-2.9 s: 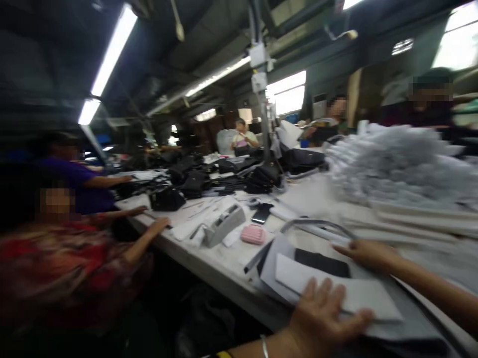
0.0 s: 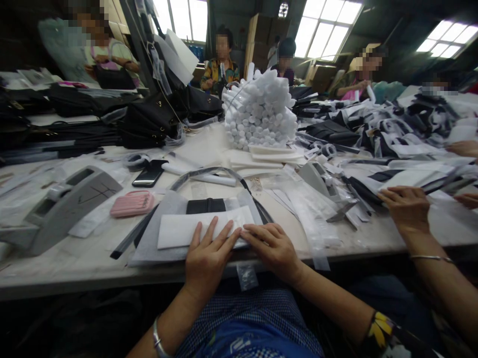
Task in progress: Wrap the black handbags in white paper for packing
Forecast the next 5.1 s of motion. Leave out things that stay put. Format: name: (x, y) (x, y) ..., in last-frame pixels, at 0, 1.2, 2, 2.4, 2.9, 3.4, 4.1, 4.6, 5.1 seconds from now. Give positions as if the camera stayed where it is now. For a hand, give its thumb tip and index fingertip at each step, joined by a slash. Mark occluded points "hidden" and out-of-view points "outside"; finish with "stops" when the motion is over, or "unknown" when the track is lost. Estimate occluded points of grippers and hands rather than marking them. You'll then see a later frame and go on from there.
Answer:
small white paper piece: (240, 231) (243, 220) (241, 220) (238, 225) (240, 228) (240, 227) (239, 226) hidden hidden
clear tape strip: (247, 275) (247, 275) (248, 292) (240, 237) (242, 231) hidden hidden hidden hidden
clear tape strip: hidden hidden hidden hidden hidden hidden (337, 185) (360, 214) (365, 219)
left hand: (234, 245)/(241, 229) (232, 245)/(242, 229) (231, 244)/(243, 230) (232, 244)/(239, 235) (229, 243)/(237, 230) (223, 246)/(239, 228) (224, 245)/(240, 232) unknown
right hand: (254, 244)/(241, 234) (250, 229)/(242, 221) (255, 297)/(241, 296) (248, 230)/(234, 231) (237, 221)/(240, 215) (286, 192)/(287, 190) (345, 174)/(340, 184) (367, 211)/(361, 214) (377, 228)/(364, 224)

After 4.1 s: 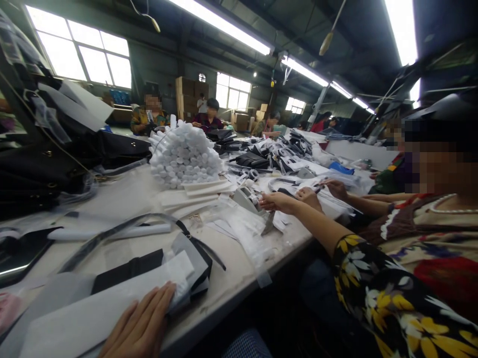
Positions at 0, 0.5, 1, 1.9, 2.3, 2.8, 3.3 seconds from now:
small white paper piece: (176, 280) hidden hidden (120, 291) (118, 285) (141, 288) (122, 223)
clear tape strip: (258, 203) (278, 221) (279, 225) (175, 277) (171, 265) (170, 254) hidden
right hand: (261, 193)/(260, 201) (279, 218)/(279, 221) (286, 230)/(280, 229) (174, 278)/(178, 270) (168, 272)/(166, 253) (159, 250)/(161, 246) (160, 271)/(151, 260)

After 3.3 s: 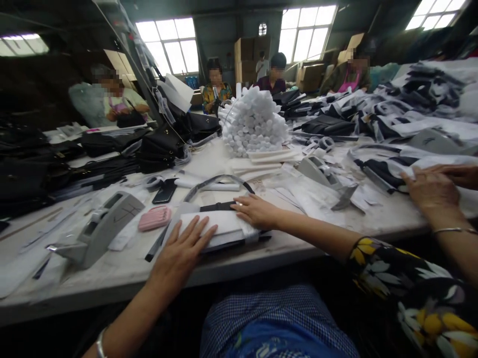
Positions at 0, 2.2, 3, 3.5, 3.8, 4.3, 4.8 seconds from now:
black handbag with white wrapping: (213, 225) (207, 195) (214, 192) (224, 194) (223, 196) (241, 227) (246, 227)
left hand: (201, 246)/(220, 228) (195, 223)/(184, 202) (201, 222)/(192, 200) (211, 232)/(217, 215) (211, 233)/(219, 218) (232, 256)/(250, 249) (237, 263)/(254, 257)
right hand: (238, 214)/(231, 206) (233, 199)/(235, 204) (247, 242)/(245, 220) unknown

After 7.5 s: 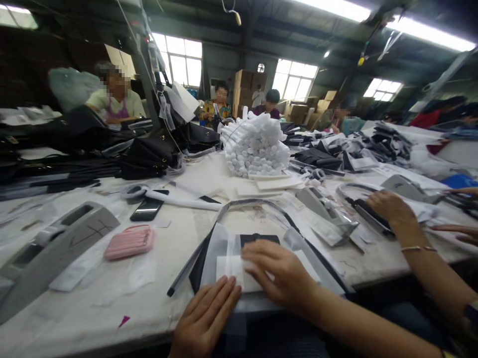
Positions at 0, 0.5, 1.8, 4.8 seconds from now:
clear tape strip: (236, 328) (236, 328) outside hidden
right hand: (248, 277)/(241, 268) (226, 252)/(226, 253) outside (361, 209)/(360, 217)

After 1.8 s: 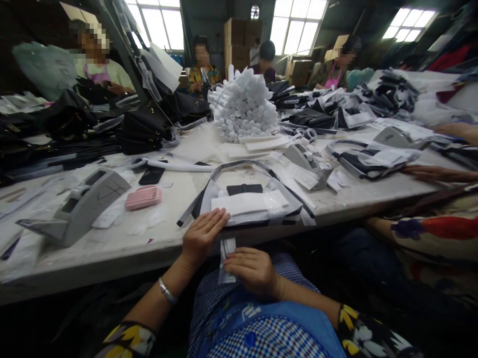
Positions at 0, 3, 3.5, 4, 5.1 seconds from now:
clear tape strip: hidden (333, 161) (330, 179) (309, 186) (220, 205)
right hand: (235, 271)/(224, 270) (333, 152)/(332, 159) (331, 174)/(331, 179) (312, 185)/(308, 188) (222, 207)/(222, 201)

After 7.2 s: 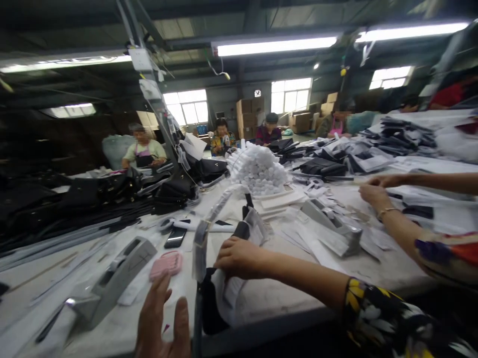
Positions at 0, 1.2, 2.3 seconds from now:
coiled black strap in white wrap: (166, 225) (174, 189) (215, 211)
left hand: (178, 295)/(165, 269) (172, 197)/(170, 194) (212, 209)/(208, 205)
right hand: (220, 278)/(212, 271) (247, 238)/(237, 235) (221, 205)/(210, 222)

